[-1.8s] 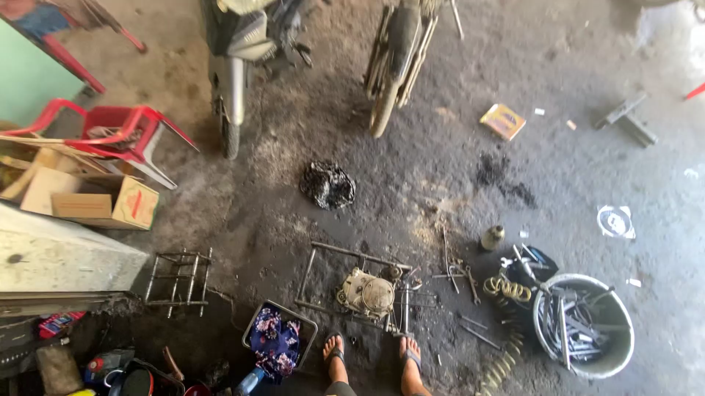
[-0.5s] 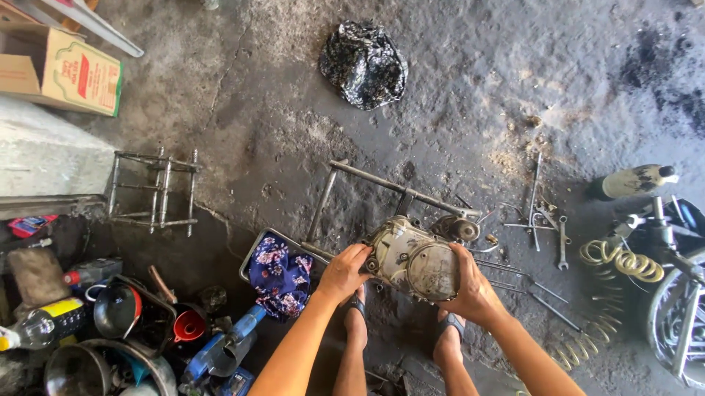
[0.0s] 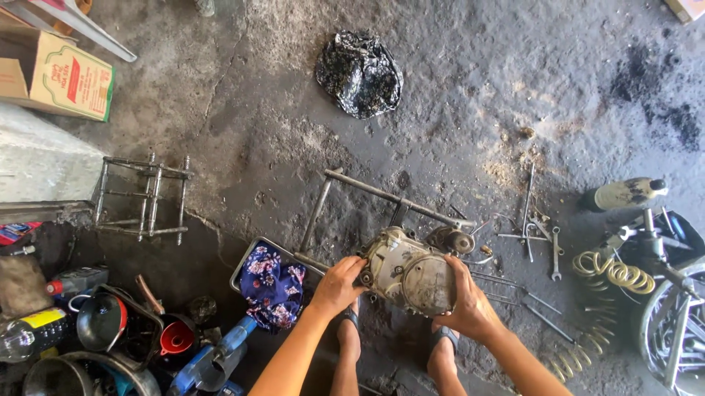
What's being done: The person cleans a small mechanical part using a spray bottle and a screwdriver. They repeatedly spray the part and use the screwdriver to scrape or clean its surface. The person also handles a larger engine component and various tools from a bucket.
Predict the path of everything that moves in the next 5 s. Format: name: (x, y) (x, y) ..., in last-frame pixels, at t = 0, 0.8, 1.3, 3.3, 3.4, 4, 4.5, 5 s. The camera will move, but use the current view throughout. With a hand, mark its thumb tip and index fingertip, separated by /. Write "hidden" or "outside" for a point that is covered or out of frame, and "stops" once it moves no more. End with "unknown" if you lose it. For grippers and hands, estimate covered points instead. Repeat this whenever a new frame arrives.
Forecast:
metal engine side cover: (410, 273) (411, 273) (411, 275) (377, 335) (360, 332) (276, 266) (280, 217) (273, 223)
left hand: (363, 290)/(364, 260) (366, 290)/(365, 261) (365, 294)/(365, 264) (312, 356)/(323, 321) (302, 359)/(309, 327) (259, 290)/(252, 283) (264, 232)/(251, 230) (266, 258)/(264, 256)
right hand: (433, 320)/(447, 251) (433, 322)/(451, 252) (433, 326)/(449, 255) (420, 323)/(399, 323) (399, 308)/(375, 317) unknown

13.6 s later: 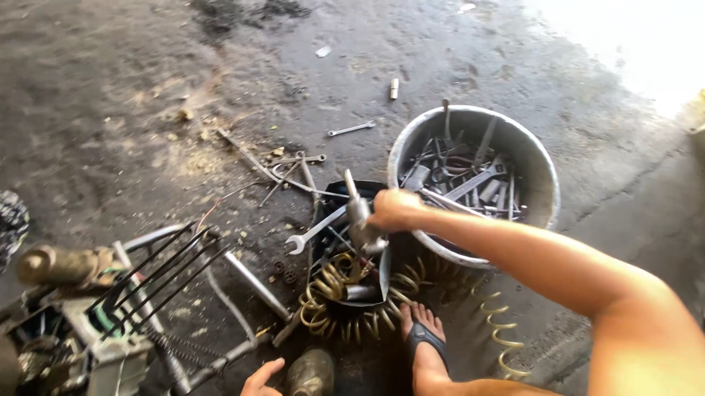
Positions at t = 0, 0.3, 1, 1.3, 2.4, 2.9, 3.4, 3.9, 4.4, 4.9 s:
silver pneumatic impact wrench: (362, 225) (366, 247) stops
red-handled pliers: hidden hidden hidden hidden hidden (439, 226) (498, 212) (406, 244) (303, 274) (296, 276)
steel-handled hammer: (446, 201) (458, 204) (485, 211) (487, 213) (518, 164) stops
left hand: (376, 354)/(379, 338) (410, 310)/(426, 302) (416, 314)/(423, 314) (417, 316)/(423, 316) (407, 319)/(418, 316) (370, 317)/(385, 317) (327, 343)/(331, 327) (386, 298)/(370, 242) (299, 287)/(303, 273) (294, 289)/(296, 275)
right hand: (370, 225)/(389, 218) (383, 190)/(390, 193) (471, 245)/(463, 217) (472, 248)/(464, 222) (440, 219)/(443, 220) (435, 224)/(438, 219) (509, 178)/(504, 191) (453, 197)/(434, 210) (379, 293)/(382, 278) (382, 291)/(386, 271)

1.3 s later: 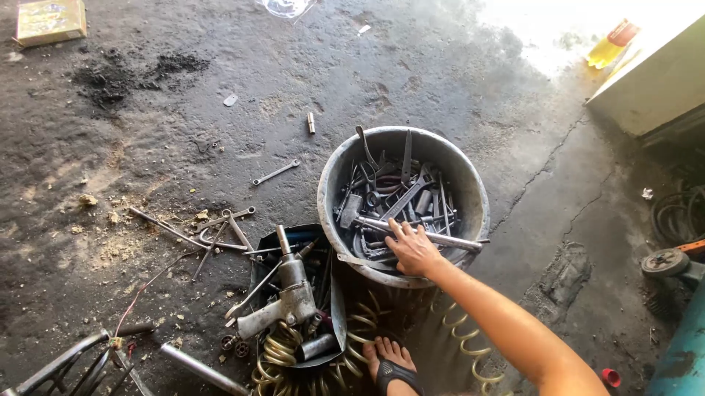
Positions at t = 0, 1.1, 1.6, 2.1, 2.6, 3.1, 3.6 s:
red-handled pliers: hidden hidden (367, 247) (413, 231) (316, 300) (184, 389) (178, 392)
steel-handled hammer: (405, 231) (420, 180) stops
left hand: (368, 341)/(376, 336) (360, 345)/(372, 335) (317, 360)/(335, 351) outside outside/(241, 347) outside/(187, 384) outside/(181, 387)
right hand: (403, 264)/(390, 238) (367, 241)/(370, 241) (363, 246)/(366, 240) (415, 196)/(414, 208) (353, 240)/(338, 257) (314, 340)/(315, 322) (319, 336)/(320, 311)

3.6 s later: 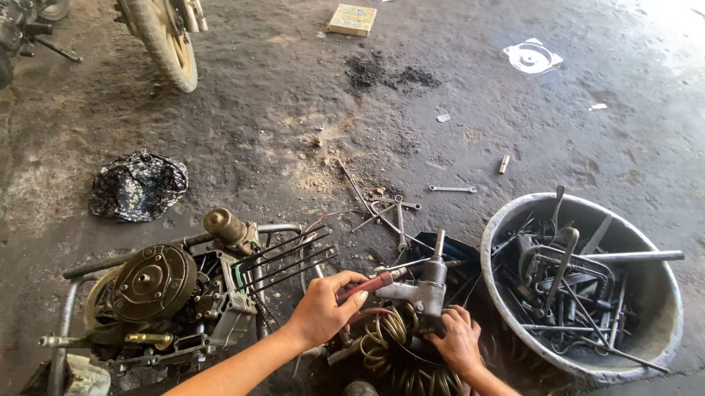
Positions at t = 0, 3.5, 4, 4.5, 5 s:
red-handled pliers: (369, 286) hidden hidden (495, 245) (487, 272)
left hand: (366, 295)/(368, 286) outside outside outside outside

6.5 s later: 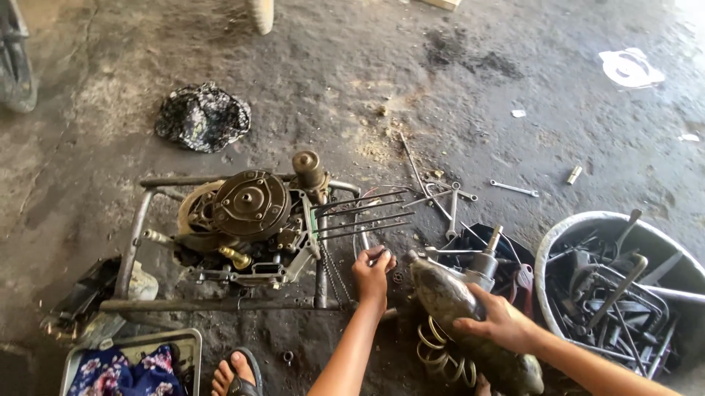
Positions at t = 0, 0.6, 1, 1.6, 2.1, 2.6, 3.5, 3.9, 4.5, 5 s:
grimy plastic bottle: (468, 321) (458, 310) (454, 308) stops
small round metal part: (378, 259) (374, 242) (374, 244) (372, 242) (369, 241) (370, 241) (372, 241) (370, 240) (376, 241) (386, 240)
left hand: (388, 253)/(384, 248) (385, 239)/(381, 234) (382, 237)/(381, 236) (382, 237)/(378, 233) (381, 236)/(376, 234) (381, 234)/(376, 235) (382, 235)/(378, 234) (380, 233)/(374, 231) (385, 239)/(381, 233) (390, 244)/(381, 226)
right hand: (455, 321)/(459, 283) (431, 298)/(448, 277) (427, 296)/(446, 275) (424, 297)/(442, 279) (425, 295)/(445, 280) (424, 296)/(445, 277) (426, 295)/(442, 282) (425, 297)/(446, 280) stops

